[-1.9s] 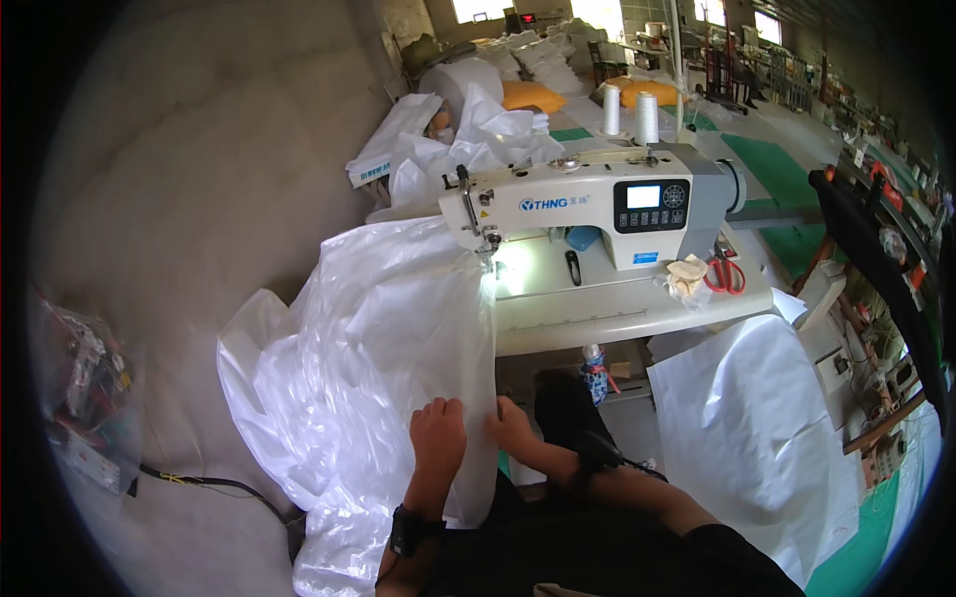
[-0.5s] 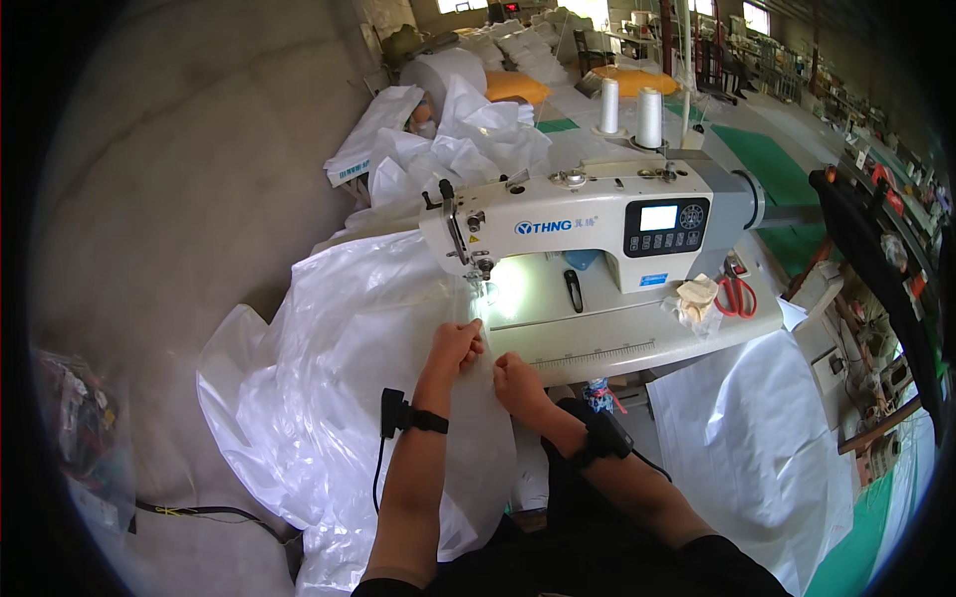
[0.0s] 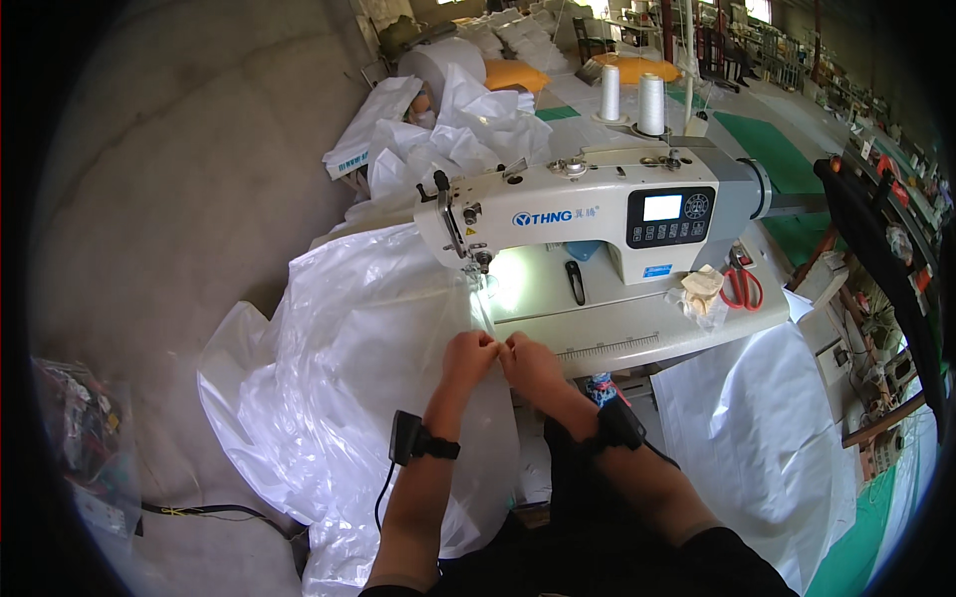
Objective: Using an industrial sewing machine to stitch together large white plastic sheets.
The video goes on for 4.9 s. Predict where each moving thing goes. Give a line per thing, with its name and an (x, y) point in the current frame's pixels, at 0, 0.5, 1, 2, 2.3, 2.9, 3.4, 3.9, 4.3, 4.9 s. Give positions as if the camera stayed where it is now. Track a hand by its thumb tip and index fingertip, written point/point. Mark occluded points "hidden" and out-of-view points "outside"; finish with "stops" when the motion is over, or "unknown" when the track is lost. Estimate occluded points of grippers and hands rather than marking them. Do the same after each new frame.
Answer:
large white plastic sheet bag: (363, 385) (356, 388) (356, 384) (352, 364) (357, 363) (360, 394) (361, 397) (366, 391) (366, 385) (358, 377)
left hand: (497, 344)/(491, 346) (471, 324)/(482, 307) (465, 346)/(481, 329) (417, 322)/(406, 307) (440, 371)/(423, 350) (436, 398)/(426, 382) (458, 460)/(450, 450) (496, 476)/(497, 475) (506, 477)/(499, 476) (491, 458)/(486, 459)
right hand: (500, 349)/(509, 349) (491, 341)/(497, 335) (493, 367)/(495, 347) (484, 430)/(492, 426) (468, 434)/(471, 440) (503, 497)/(498, 496) (491, 448)/(494, 433) (501, 435)/(504, 415) (495, 432)/(494, 414) (488, 414)/(501, 381)

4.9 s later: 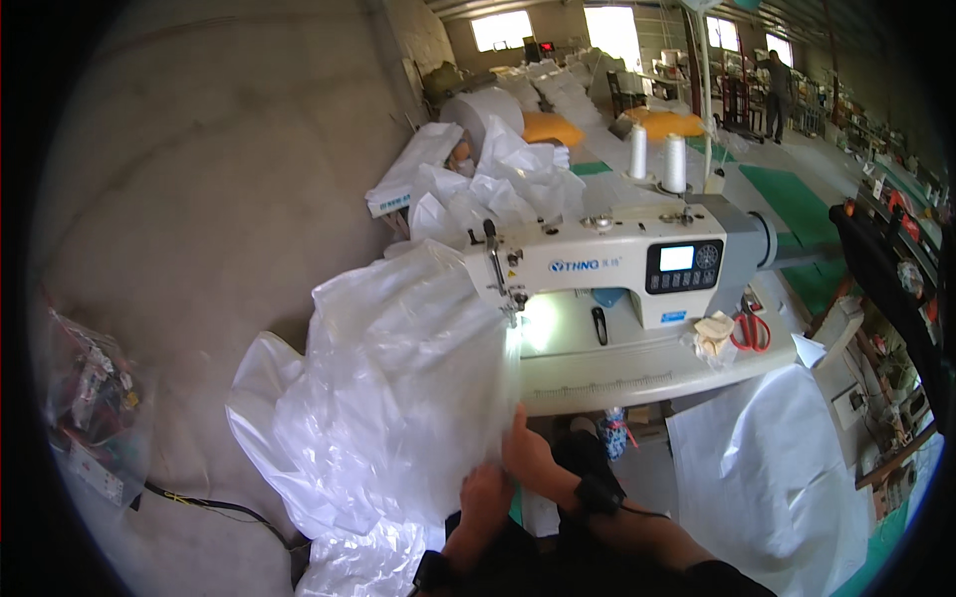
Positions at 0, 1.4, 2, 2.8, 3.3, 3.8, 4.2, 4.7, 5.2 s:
large white plastic sheet bag: (391, 396) (380, 369) (364, 388) (358, 383) (324, 381) (315, 425) (234, 408) (234, 345) (277, 318)
black thread snips: (600, 325) (600, 325) (598, 319) (502, 332) (597, 325) stops
left hand: (508, 480)/(503, 481) (502, 354)/(500, 352) (480, 327)/(480, 325) (459, 348)/(457, 347) (385, 414)/(385, 411) (380, 509)/(383, 508) (399, 503)/(384, 506) (290, 454)/(285, 456) (402, 469)/(398, 462)
right hand: (509, 440)/(523, 411) (514, 350)/(518, 350) (606, 336)/(612, 332) (515, 354)/(516, 343) (499, 431)/(498, 403) (362, 429)/(353, 424) (218, 313)/(220, 314) (125, 201)/(111, 233) (191, 223)/(182, 190)

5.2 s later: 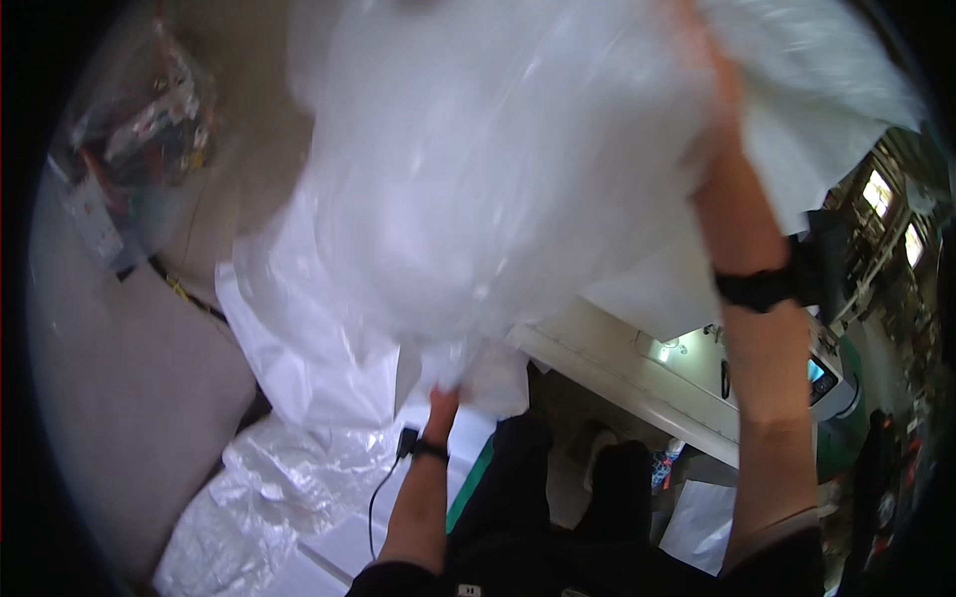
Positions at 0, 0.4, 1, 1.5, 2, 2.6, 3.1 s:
large white plastic sheet bag: (500, 187) (442, 361) (322, 220) (513, 337) (471, 370) (403, 333) (505, 333)
left hand: (463, 390)/(461, 381) (292, 413)/(301, 399) (599, 395)/(611, 385) (597, 495)/(626, 482) (399, 340)/(386, 342) (252, 211)/(295, 184) (560, 211)/(560, 225)
right hand: (664, 55)/(641, 8) (450, 507)/(447, 503) (649, 419)/(642, 403) (550, 443)/(546, 421) (558, 545)/(567, 540) (554, 418)/(555, 417) (538, 485)/(529, 485)

